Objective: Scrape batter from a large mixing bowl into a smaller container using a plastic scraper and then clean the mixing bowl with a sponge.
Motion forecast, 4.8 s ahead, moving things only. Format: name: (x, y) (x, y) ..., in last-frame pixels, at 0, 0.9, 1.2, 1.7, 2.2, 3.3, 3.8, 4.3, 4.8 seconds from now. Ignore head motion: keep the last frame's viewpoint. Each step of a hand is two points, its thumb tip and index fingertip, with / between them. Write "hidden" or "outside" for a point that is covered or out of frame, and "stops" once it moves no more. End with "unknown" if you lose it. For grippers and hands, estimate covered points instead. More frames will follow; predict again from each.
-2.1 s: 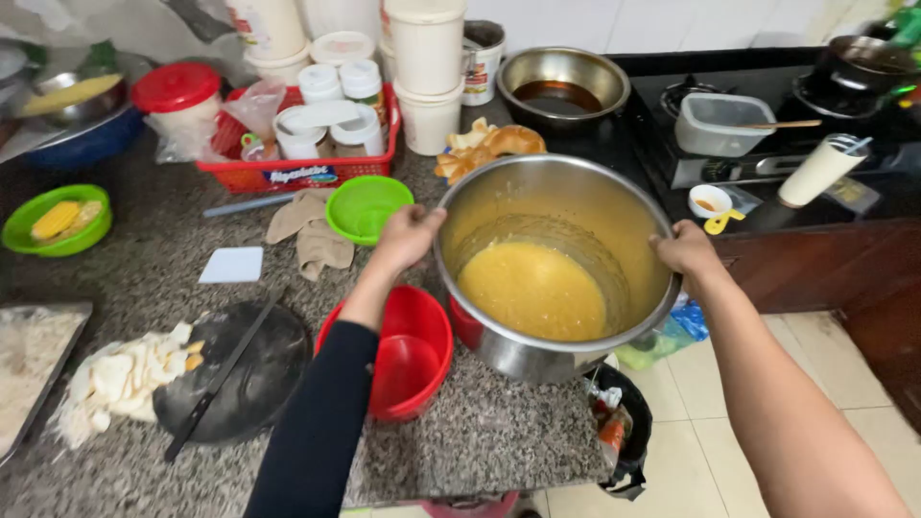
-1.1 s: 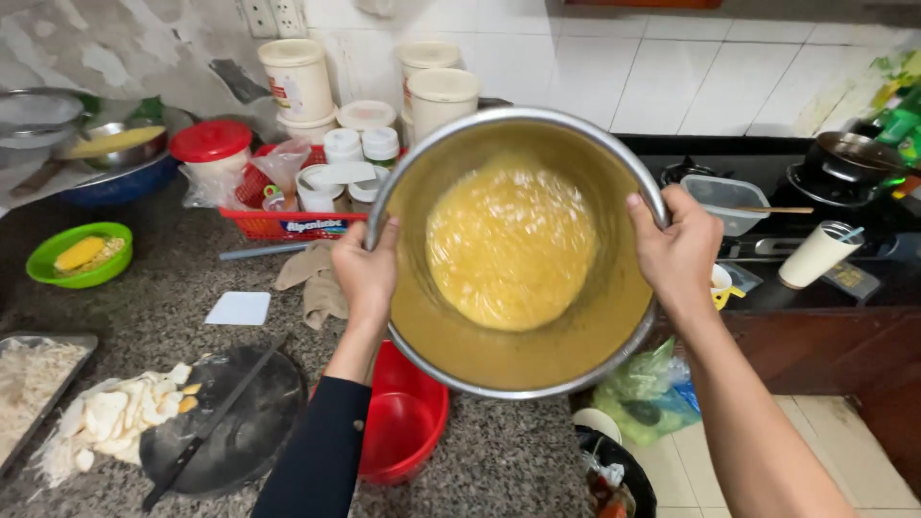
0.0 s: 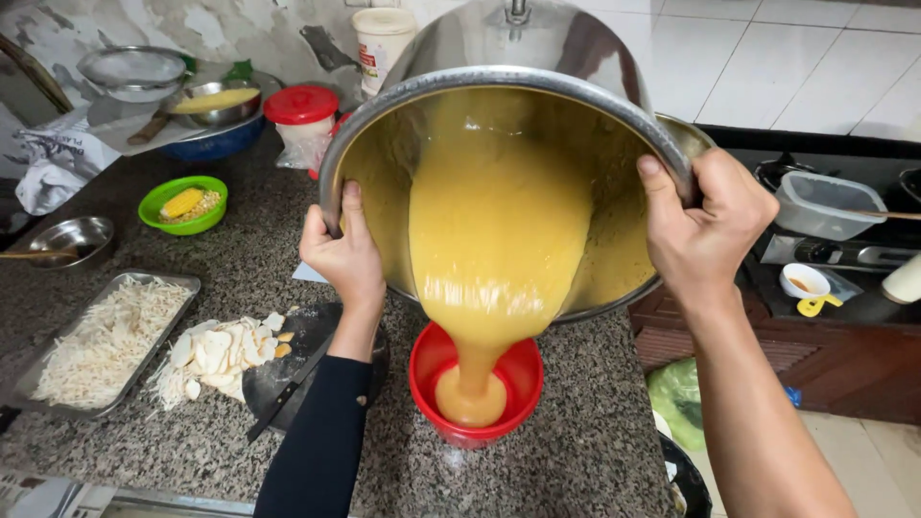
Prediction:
large stainless steel mixing bowl: (507, 173) (479, 180) (478, 189) (480, 209) (485, 204) (483, 217) (493, 225) stops
left hand: (349, 186)/(348, 227) (307, 201)/(304, 185) (299, 216)/(295, 196) (288, 253)/(287, 232) (293, 261)/(300, 247) (314, 242)/(318, 246) (359, 227)/(355, 249) (377, 214)/(369, 238) (378, 208)/(369, 227)
right hand: (648, 155)/(686, 196) (624, 190)/(699, 245) (618, 217)/(684, 268) (645, 262)/(724, 312) (642, 270)/(711, 316) (620, 219)/(683, 260) (606, 189)/(649, 220) (602, 180)/(629, 209) (602, 174)/(631, 203)

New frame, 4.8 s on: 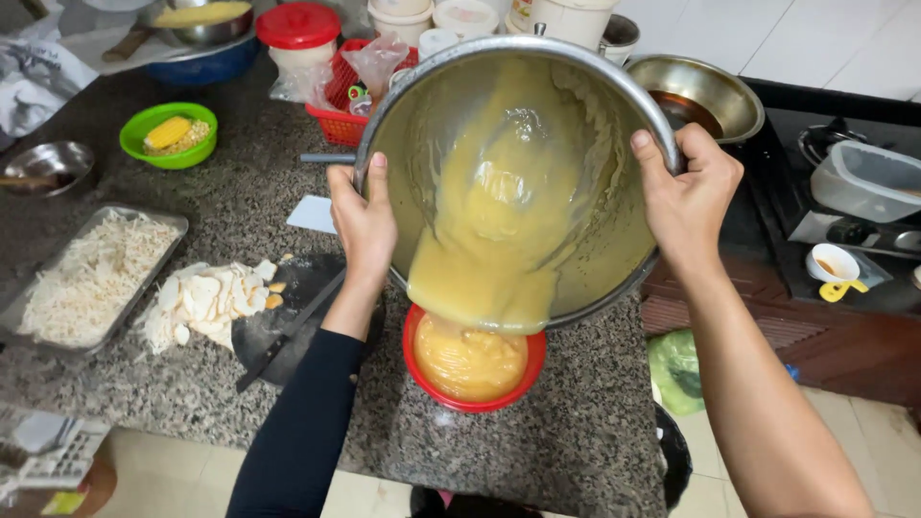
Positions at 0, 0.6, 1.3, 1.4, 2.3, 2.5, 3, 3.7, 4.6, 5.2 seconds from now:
large stainless steel mixing bowl: (515, 184) (522, 179) (521, 189) (523, 190) (506, 195) (505, 195) (522, 195) (593, 208) (658, 239) (684, 313)
left hand: (378, 156)/(366, 177) (381, 153)/(369, 179) (382, 162)/(365, 185) (385, 167)/(366, 186) (391, 162)/(357, 154) (374, 203)/(360, 208) (407, 250)/(394, 271) (470, 277)/(449, 297) (463, 373)/(449, 354) (461, 393)/(455, 363)
right hand: (641, 133)/(670, 171) (645, 132)/(671, 165) (645, 152)/(664, 173) (643, 150)/(667, 175) (642, 175)/(649, 188) (646, 176)/(663, 192) (661, 191)/(684, 212) (693, 237)/(706, 258) (759, 280)/(760, 282) (783, 350)/(801, 350)

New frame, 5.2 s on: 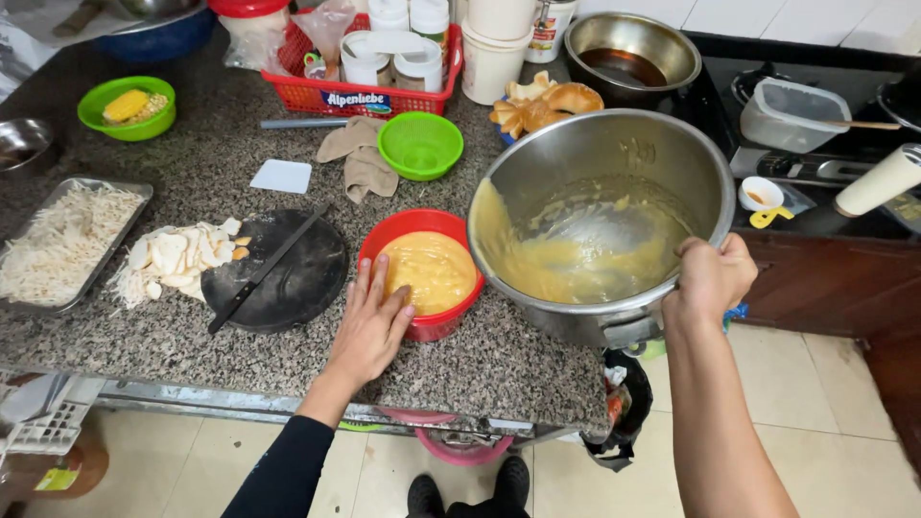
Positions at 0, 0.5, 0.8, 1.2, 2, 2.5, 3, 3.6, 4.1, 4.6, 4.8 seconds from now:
white plastic scraper with rounded edge: (386, 43) (386, 43) (386, 43) (386, 43) (386, 43) (386, 43) (393, 39) (398, 2) (450, 43) (459, 74) (473, 96)
left hand: (410, 309)/(406, 287) (401, 320)/(394, 302) (400, 309)/(389, 309) (384, 238)/(439, 258) (378, 176)/(396, 171) (319, 78)/(315, 71) (373, 48)/(333, 12) (376, 14)/outside (398, 29)/(373, 17) (442, 75)/(439, 56) (459, 99)/(463, 82)
right hand: (687, 247)/(699, 243) (697, 240)/(701, 241) (696, 241)/(701, 240) (699, 247)/(704, 241) (721, 194)/(768, 199) (436, 37)/(445, 48) (415, 65)/(418, 77) (420, 68)/(425, 77) (451, 66)/(466, 59) (679, 129)/(707, 134) (705, 215)/(736, 231)

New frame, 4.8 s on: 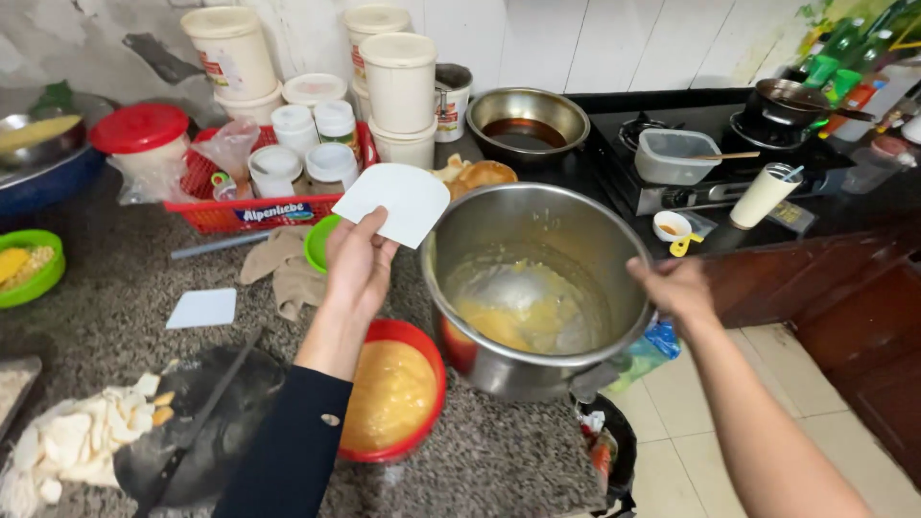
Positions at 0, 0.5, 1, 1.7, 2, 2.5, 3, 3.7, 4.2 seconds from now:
large stainless steel mixing bowl: (537, 285) (534, 281) (561, 300) (569, 245) (478, 213) (378, 232) (372, 222) (371, 229) (370, 238)
white plastic scraper with rounded edge: (393, 203) (370, 233) (382, 275) (459, 206) (331, 204) (213, 251) (342, 239) (320, 159) (401, 197)
left hand: (379, 211)/(380, 192) (355, 240)/(350, 218) (367, 267)/(376, 259) (446, 201)/(442, 190) (307, 207)/(302, 184) (187, 257)/(185, 235) (317, 242)/(300, 225) (322, 185)/(311, 172) (369, 210)/(371, 209)
right hand: (634, 264)/(664, 272) (626, 244)/(621, 235) (613, 225)/(635, 227) (653, 180)/(667, 194) (574, 145)/(598, 161) (453, 157)/(482, 173) (453, 161)/(447, 158) (460, 169)/(452, 163) (456, 175)/(455, 173)

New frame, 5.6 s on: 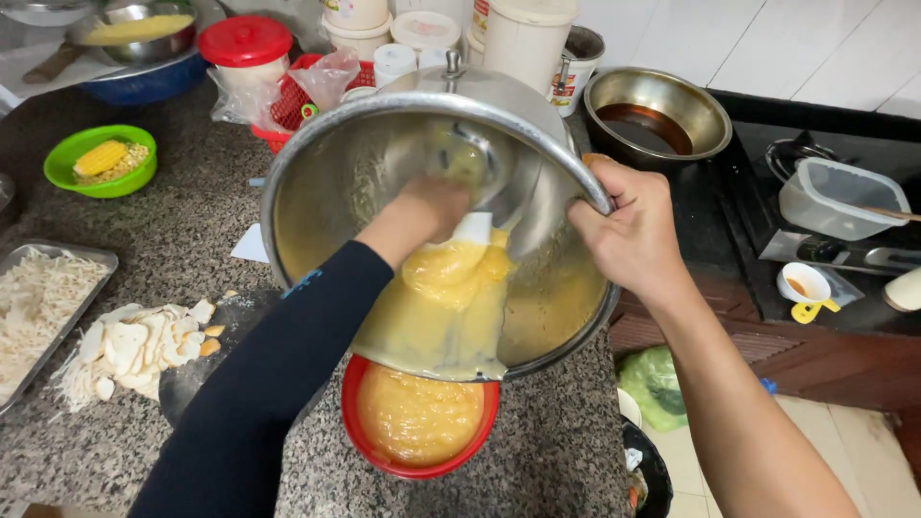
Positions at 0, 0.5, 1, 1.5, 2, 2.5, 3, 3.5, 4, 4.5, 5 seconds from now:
large stainless steel mixing bowl: (440, 227) (433, 223) (429, 236) (425, 242) (424, 237) (417, 244) (416, 238) (409, 249) (416, 242) stops
white plastic scraper with rounded edge: (469, 229) (451, 205) (390, 172) (401, 264) (424, 205) (427, 324) (436, 227) (448, 327) (461, 300) (471, 277) (450, 214)
left hand: (444, 217)/(454, 209) (432, 191)/(432, 194) (404, 241)/(414, 235) (379, 280)/(381, 265) (405, 206)/(412, 194) (390, 321)/(402, 314) (419, 199)/(420, 191) (404, 325)/(427, 318) (433, 176)/(430, 164) (453, 257)/(468, 247) (430, 190)/(433, 187)
right hand: (579, 203)/(591, 203) (571, 216)/(591, 225) (569, 226)/(596, 237) (561, 246)/(593, 257) (563, 256)/(596, 270) (553, 265)/(586, 280) (563, 270)/(594, 287) (555, 276)/(590, 291) (575, 275)/(609, 294) (570, 276)/(605, 294) (579, 276)/(609, 294)

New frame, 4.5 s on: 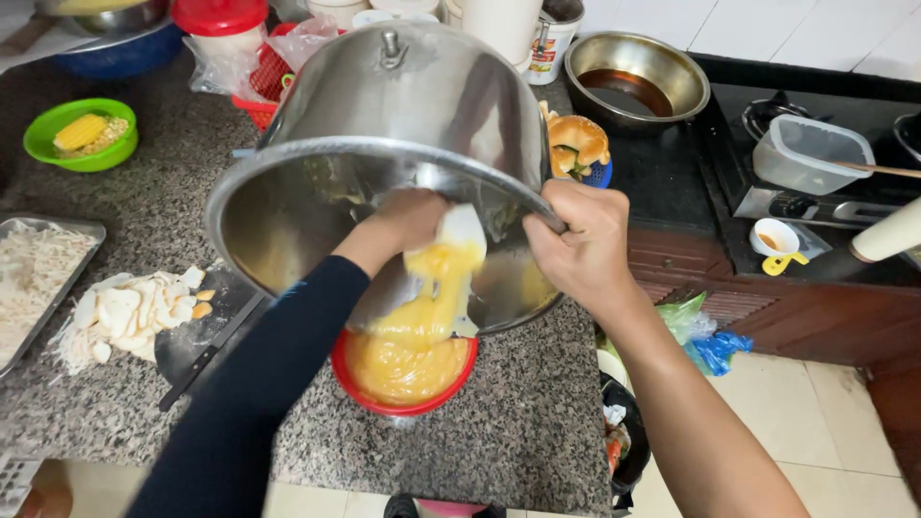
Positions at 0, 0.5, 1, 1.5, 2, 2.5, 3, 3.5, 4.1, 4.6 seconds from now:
large stainless steel mixing bowl: (391, 181) (394, 182) (389, 192) (448, 196) (534, 205) (559, 239) (572, 266) (601, 275) (609, 297) (621, 302)
white plastic scraper with rounded edge: (455, 236) (434, 176) (429, 326) (407, 311) (354, 298) (347, 310) stops
left hand: (435, 215)/(451, 207) (412, 152)/(415, 149) (398, 313)/(424, 303) (362, 317)/(364, 308) (338, 314)/(333, 303) (425, 233)/(387, 213) (489, 210)/(440, 194) (492, 281)/(444, 288) (431, 366)/(399, 341) (420, 406)/(388, 379)
right hand: (536, 212)/(567, 226) (544, 212)/(571, 226) (536, 211)/(559, 230) (580, 193)/(596, 212) (647, 229)/(654, 241) (661, 289)/(668, 303) (657, 338)/(660, 366) (667, 332)/(670, 348) (692, 346)/(711, 350) (695, 366)/(706, 376)

